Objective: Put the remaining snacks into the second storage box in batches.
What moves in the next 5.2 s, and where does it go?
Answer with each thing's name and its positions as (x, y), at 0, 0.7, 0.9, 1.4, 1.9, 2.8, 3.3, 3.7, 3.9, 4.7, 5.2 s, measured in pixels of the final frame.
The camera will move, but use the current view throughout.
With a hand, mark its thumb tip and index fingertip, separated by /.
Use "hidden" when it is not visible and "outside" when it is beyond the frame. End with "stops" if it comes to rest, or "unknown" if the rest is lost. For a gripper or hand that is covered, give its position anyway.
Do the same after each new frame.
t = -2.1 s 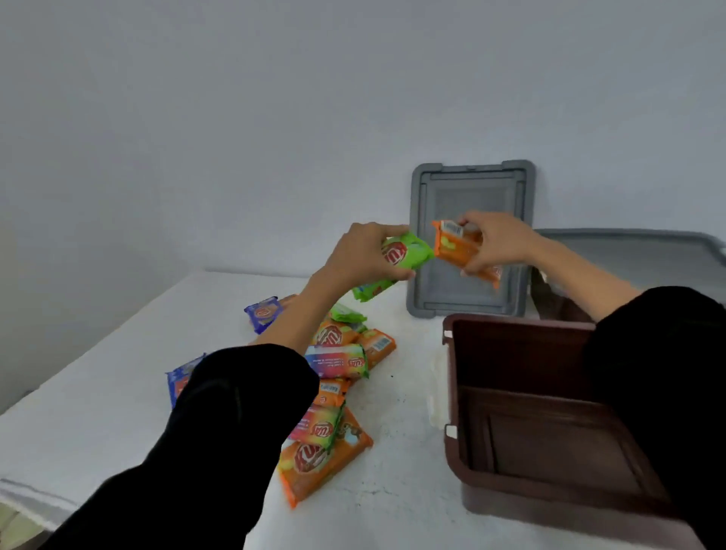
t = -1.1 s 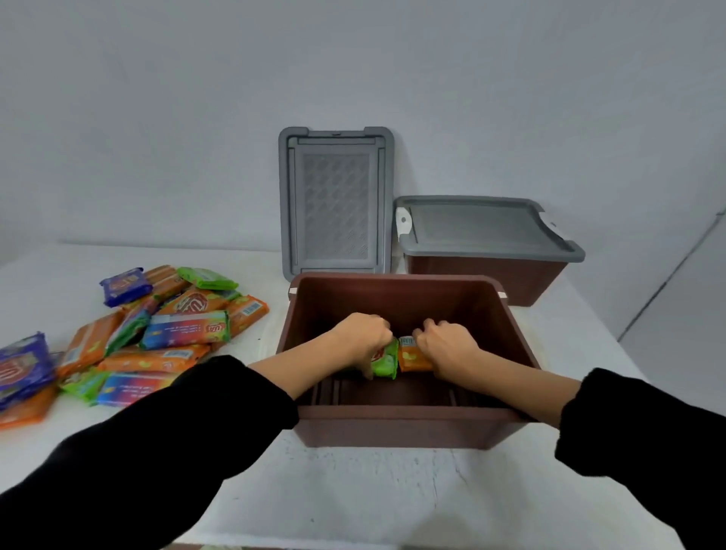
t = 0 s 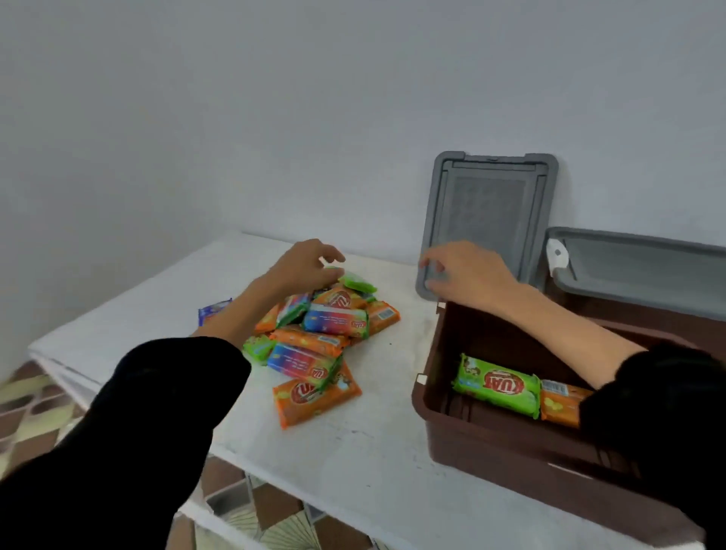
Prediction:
blue snack packet: (214, 312) (217, 317) (223, 294) (445, 251) (504, 385) (498, 390) stops
rainbow snack packet: (336, 321) (333, 322) (341, 305) (524, 282) (582, 398) (580, 401) (580, 401) (580, 401) (580, 401) (580, 401) hidden
orange snack packet: (216, 351) (216, 351) (216, 351) (216, 351) (216, 351) (222, 343) (225, 339) (215, 347) (210, 319) (521, 356) (508, 376)
orange snack packet: (309, 340) (309, 340) (309, 340) (309, 340) (309, 340) (309, 340) (304, 341) (318, 349) (336, 328) (617, 381) (586, 395)
left hand: (343, 270)/(342, 261) (240, 317)/(210, 306) (242, 298)/(218, 275) (461, 274)/(480, 229) (497, 393)/(547, 378) (363, 251)/(364, 242) (243, 328)/(211, 317) (236, 347)/(215, 322) (231, 316)/(212, 294) (517, 373)/(559, 340) (499, 383)/(541, 361)
right hand: (425, 277)/(419, 258) (325, 335)/(311, 299) (334, 323)/(317, 282) (505, 294)/(493, 231) (580, 415)/(560, 357) (423, 275)/(412, 254) (288, 352)/(285, 320) (303, 363)/(291, 324) (325, 341)/(307, 299) (610, 396)/(572, 335) (585, 403)/(568, 354)

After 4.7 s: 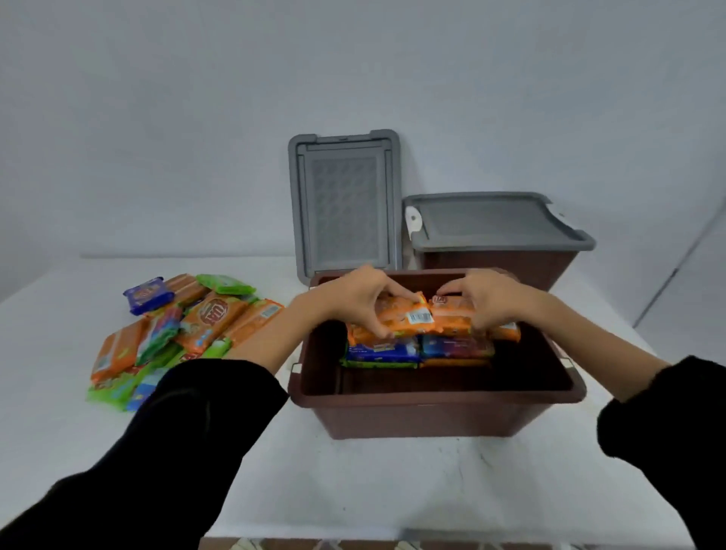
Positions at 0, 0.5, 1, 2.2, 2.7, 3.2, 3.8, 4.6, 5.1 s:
orange snack packet: (390, 319) (389, 339) (384, 343) stops
orange snack packet: (471, 318) (455, 336) (461, 342) stops
orange snack packet: (118, 349) (118, 349) (118, 349) (112, 355) (199, 242) (386, 307) (387, 331) hidden hidden
orange snack packet: (211, 320) (211, 320) hidden (221, 329) (283, 232) (466, 310) (464, 325) hidden hidden
rainbow snack packet: (160, 332) (160, 332) (160, 332) (160, 332) (160, 332) (160, 332) (160, 332) (174, 342) (176, 332)
left hand: (391, 335)/(420, 296) (383, 348)/(415, 318) (292, 242)/(299, 234) (134, 327)/(111, 343) (212, 239)/(202, 214) (395, 329)/(419, 268) (395, 340)/(416, 309) (204, 318)/(179, 317) (190, 346)/(172, 318)
right hand: (464, 332)/(431, 289) (451, 343)/(433, 306) (334, 262)/(320, 222) (234, 338)/(188, 323) (285, 252)/(254, 212) (462, 329)/(433, 289) (457, 339)/(436, 298) (257, 320)/(233, 300) (263, 349)/(238, 318)

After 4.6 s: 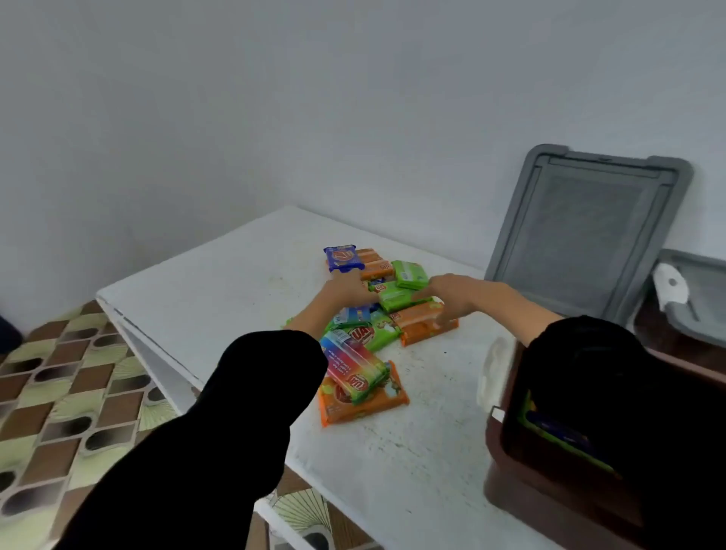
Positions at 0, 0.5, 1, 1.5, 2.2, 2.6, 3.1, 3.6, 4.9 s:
rainbow snack packet: (354, 311) (355, 301) (396, 250) (626, 364) (607, 398) (599, 394) stops
orange snack packet: (423, 321) (433, 335) (493, 253) outside outside (720, 453) outside stops
green snack packet: (320, 322) (320, 322) (320, 322) (320, 322) (320, 322) (320, 322) (320, 322) (325, 319) (491, 261)
rainbow snack packet: (353, 363) (353, 363) (353, 363) (353, 363) (353, 363) (353, 363) (349, 362) (346, 362) (601, 305)
left hand: (387, 301)/(364, 290) (363, 319)/(356, 287) (405, 270)/(412, 231) (609, 386)/(675, 356) (646, 471)/(689, 383) (639, 455)/(670, 384) (496, 276)/(490, 250) (324, 329)/(322, 308) (500, 290)/(521, 227)
right hand: (433, 324)/(414, 293) (426, 354)/(409, 311) (482, 275)/(474, 220) outside/(700, 360) (674, 468)/(681, 389) (676, 457)/(692, 390) (565, 309)/(561, 261) (333, 371)/(339, 329) (565, 322)/(550, 242)

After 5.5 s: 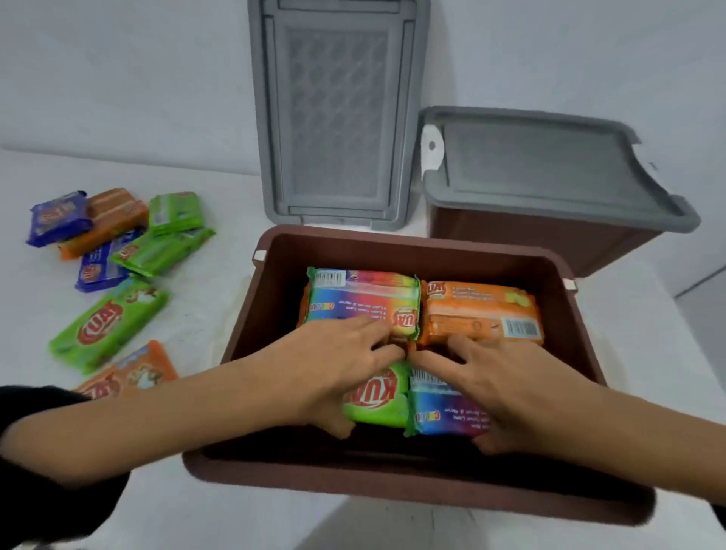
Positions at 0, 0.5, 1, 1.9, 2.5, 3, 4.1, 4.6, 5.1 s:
green snack packet: (365, 394) (366, 401) (351, 402) (351, 402) (351, 402) (351, 402) (351, 402) (351, 402) hidden
orange snack packet: (127, 378) (127, 378) (127, 378) (132, 396) (128, 393) (128, 300) (356, 384) (346, 375) (346, 375)
green snack packet: (108, 323) (108, 323) (108, 323) (100, 325) (115, 314) (238, 181) (455, 391) (469, 391) (469, 391)
left hand: (372, 419)/(418, 344) (368, 415)/(409, 361) (408, 375)/(413, 347) (123, 410)/(127, 362) (137, 417)/(140, 346) (108, 352)/(158, 247) (373, 403)/(410, 352) (217, 215)/(228, 204) (57, 206)/(26, 195)
right hand: (449, 430)/(392, 342) (449, 402)/(414, 355) (411, 394)/(398, 350) (144, 340)/(79, 318) (118, 341)/(38, 314) (222, 224)/(142, 114) (446, 414)/(413, 355) (320, 251)/(292, 205) (155, 212)/(143, 182)

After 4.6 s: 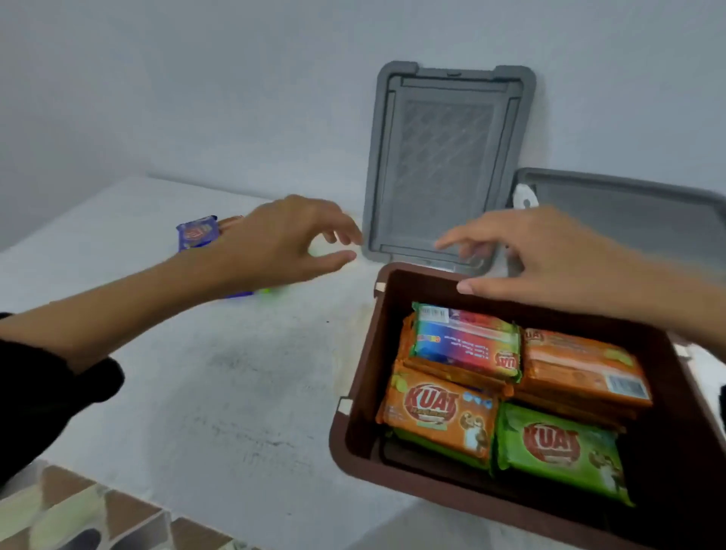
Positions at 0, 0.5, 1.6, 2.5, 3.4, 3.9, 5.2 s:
blue snack packet: (197, 232) (197, 235) (229, 182) (456, 423) (460, 420) (453, 427) (453, 427)
green snack packet: (284, 239) (284, 239) (380, 188) (567, 447) (571, 443) (549, 427) (549, 427)
orange snack packet: (230, 248) (230, 248) (230, 248) (230, 248) (230, 248) (230, 248) (248, 203)
green snack packet: (274, 267) (274, 267) (274, 267) (274, 267) (274, 267) (274, 267) (340, 230)
left hand: (362, 250)/(365, 241) (204, 227)/(179, 215) (256, 198)/(270, 146) (444, 440)/(515, 419) (461, 443)/(492, 393) (288, 196)/(286, 195) (262, 218)/(266, 177)
right hand: (451, 289)/(424, 248) (280, 239)/(272, 213) (359, 201)/(335, 153) (560, 478)/(501, 394) (537, 461)/(506, 399) (374, 242)/(352, 212) (351, 253)/(305, 204)

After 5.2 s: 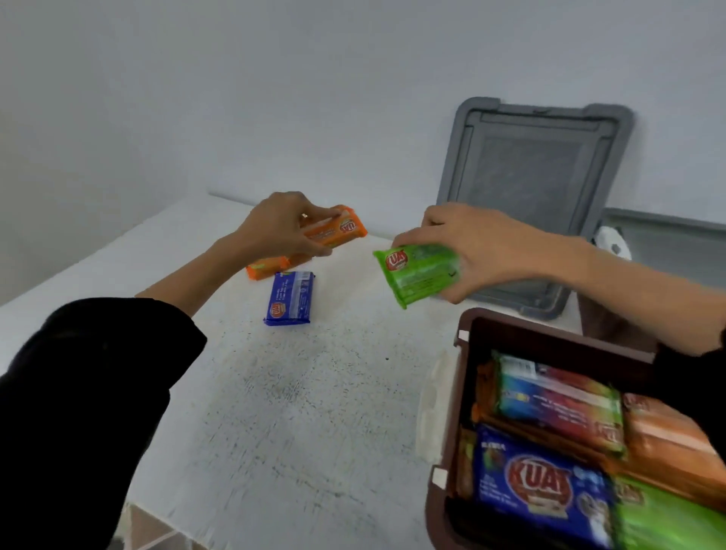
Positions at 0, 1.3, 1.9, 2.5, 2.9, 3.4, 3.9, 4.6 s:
orange snack packet: (321, 234) (550, 484) (535, 474) stops
green snack packet: (425, 272) (640, 515) (672, 519) stops
orange snack packet: (272, 266) (272, 266) (275, 261) (277, 256) (281, 257) (265, 260) (267, 260) (341, 212)
blue snack packet: (290, 297) (290, 297) (290, 297) (290, 297) (290, 297) (302, 303) (304, 301) (423, 270)
left hand: (334, 250)/(340, 207) (588, 529)/(653, 481) (427, 281)/(430, 269) (272, 270)/(268, 242) (277, 273)/(274, 252) (261, 277)/(258, 258) (269, 274)/(276, 246) (345, 232)/(362, 190)
right hand: (433, 295)/(386, 241) outside/(685, 522) (565, 358)/(528, 297) (321, 295)/(305, 264) (308, 314)/(287, 287) (297, 304)/(292, 276) (310, 328)/(278, 286) (426, 315)/(362, 226)

